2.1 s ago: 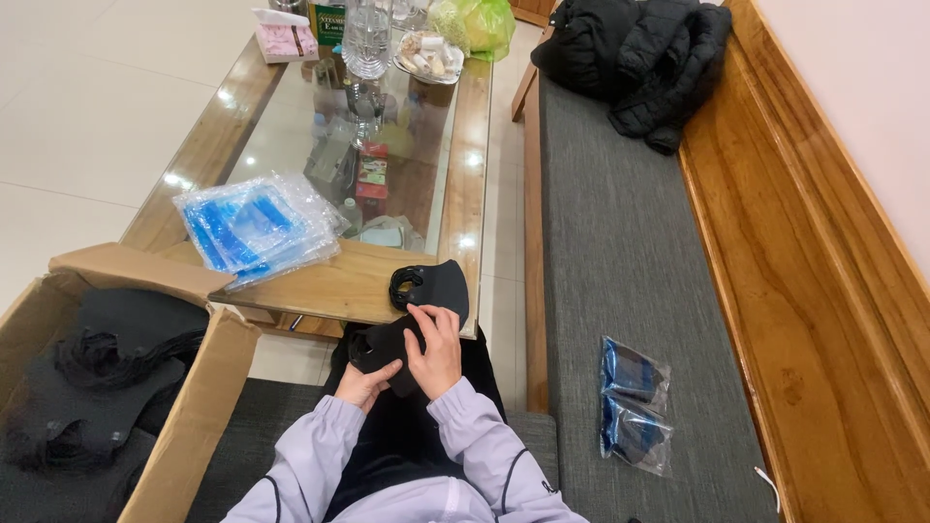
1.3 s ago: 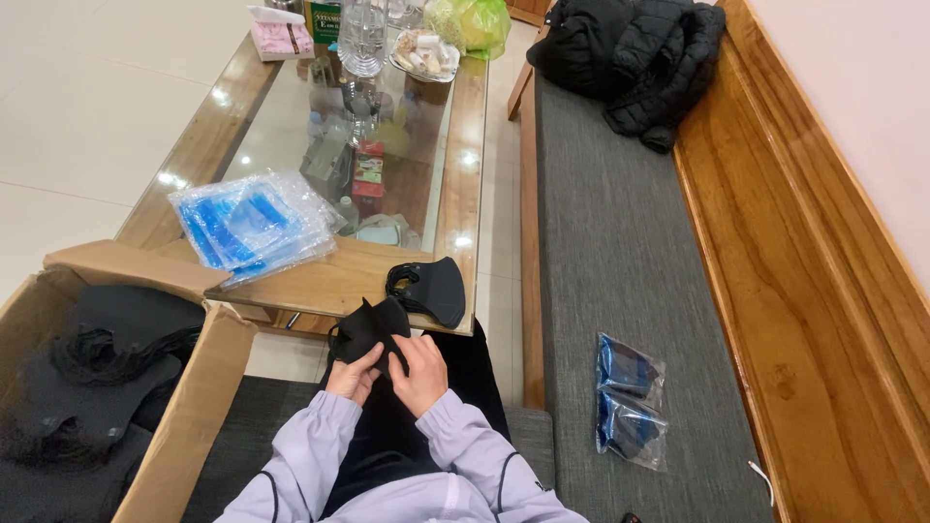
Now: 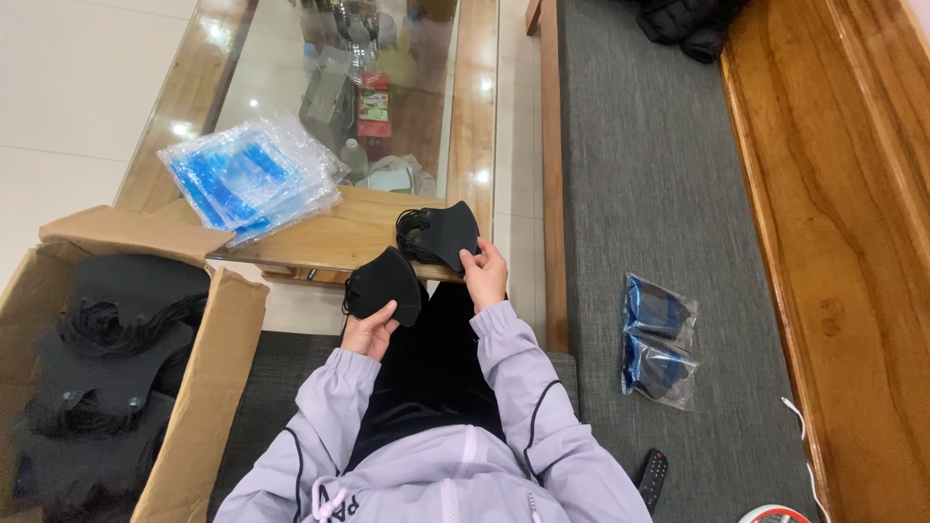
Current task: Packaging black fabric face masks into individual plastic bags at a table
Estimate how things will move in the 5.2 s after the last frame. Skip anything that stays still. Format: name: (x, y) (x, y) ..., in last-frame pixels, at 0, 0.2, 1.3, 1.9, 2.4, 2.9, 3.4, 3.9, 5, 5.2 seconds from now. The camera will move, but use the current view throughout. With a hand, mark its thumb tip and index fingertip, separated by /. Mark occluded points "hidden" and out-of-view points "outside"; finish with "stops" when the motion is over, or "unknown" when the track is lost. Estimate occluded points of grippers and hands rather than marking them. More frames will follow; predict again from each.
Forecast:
bunch of black face masks: (384, 288) (386, 288) (396, 289) (398, 288) (398, 293) (402, 295) (404, 303) (399, 295) (382, 287) (382, 288)
left hand: (398, 300)/(381, 280) (400, 302)/(384, 282) (407, 302)/(395, 284) (408, 301)/(397, 284) (413, 302)/(402, 283) (419, 310)/(406, 290) (427, 317)/(410, 305) (421, 308)/(407, 291) (399, 298)/(381, 282) (398, 298)/(381, 281)
right hand: (463, 252)/(475, 240) (465, 252)/(479, 238) (465, 254)/(474, 234) (466, 252)/(474, 233) (428, 276)/(431, 254) (425, 288)/(427, 258) (426, 276)/(420, 264) (419, 284)/(419, 273) (462, 249)/(474, 239) (463, 251)/(474, 238)

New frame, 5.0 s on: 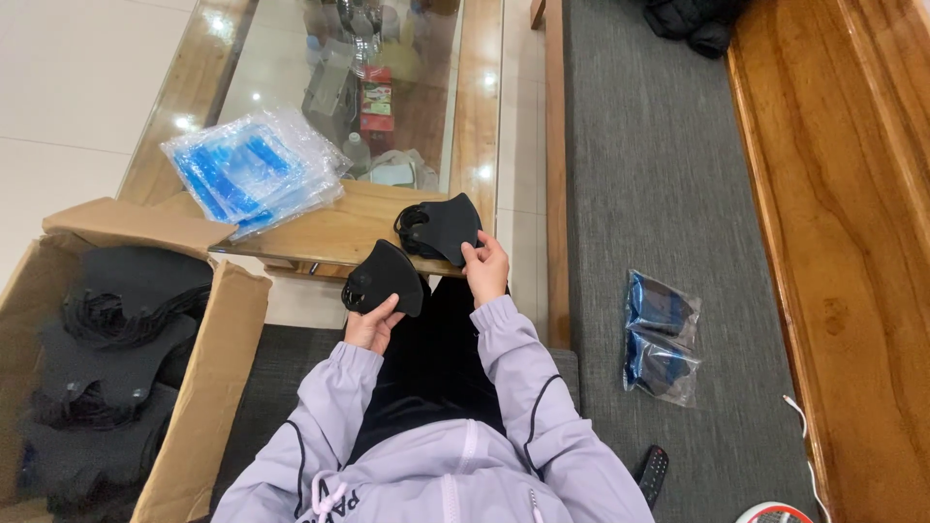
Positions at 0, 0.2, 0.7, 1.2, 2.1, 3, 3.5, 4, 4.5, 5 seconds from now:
bunch of black face masks: (384, 282) (384, 283) (386, 282) (387, 282) (394, 286) (398, 296) (391, 285) stops
black fabric face mask: hidden hidden hidden hidden hidden hidden hidden (395, 269) (442, 221) (447, 231)
left hand: (400, 293)/(382, 277) (399, 293)/(382, 276) (402, 294)/(385, 277) (404, 298)/(388, 281) (413, 298)/(396, 284) (425, 305)/(412, 291) (413, 295)/(399, 284) (413, 299)/(397, 284) (407, 299)/(390, 278) (406, 299)/(388, 277)
right hand: (464, 245)/(476, 234) (465, 246)/(476, 233) (471, 246)/(487, 230) (433, 258)/(430, 229) (435, 252)/(431, 227) (422, 274)/(419, 272) (413, 286)/(414, 270) (417, 290)/(410, 283) (458, 240)/(464, 231) (470, 246)/(484, 234)

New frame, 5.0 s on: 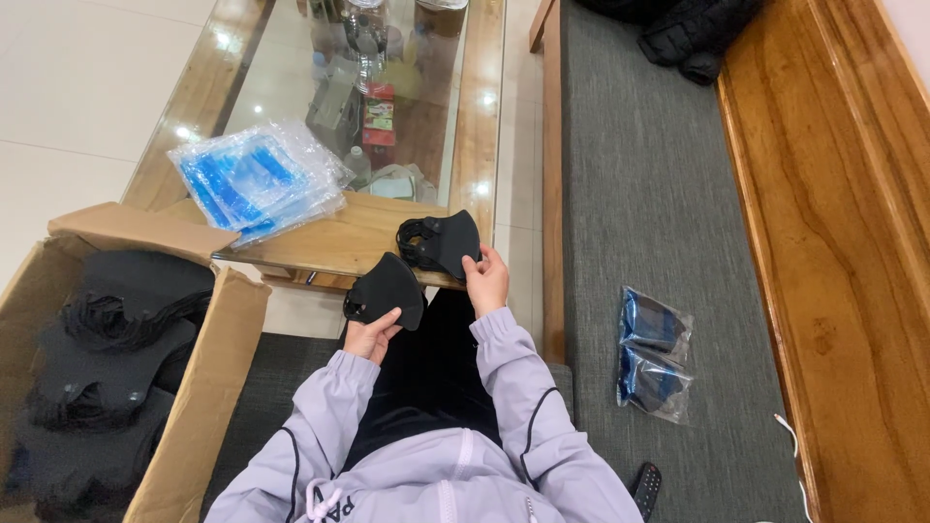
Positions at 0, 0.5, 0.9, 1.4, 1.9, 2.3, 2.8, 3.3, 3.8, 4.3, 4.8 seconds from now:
bunch of black face masks: (385, 292) (390, 296) (400, 300) (399, 301) (403, 300) (404, 308) (401, 307) (386, 291) stops
black fabric face mask: hidden hidden hidden hidden hidden hidden hidden (408, 277) (399, 289) (442, 242) (445, 242)
left hand: (402, 308)/(384, 287) (408, 311)/(389, 290) (420, 315)/(405, 297) (419, 312)/(405, 297) (424, 317)/(412, 302) (427, 322)/(415, 311) (424, 319)/(412, 306) (407, 303)/(396, 296) (412, 311)/(398, 301) (407, 308)/(392, 294) (410, 307)/(395, 294)
right hand: (466, 258)/(480, 247) (465, 262)/(477, 241) (463, 261)/(471, 242) (432, 280)/(442, 257) (427, 296)/(431, 261) (429, 287)/(426, 269) (426, 289)/(428, 282) (409, 309)/(410, 296) (428, 282)/(427, 274) (464, 261)/(475, 251) (465, 264)/(480, 246)

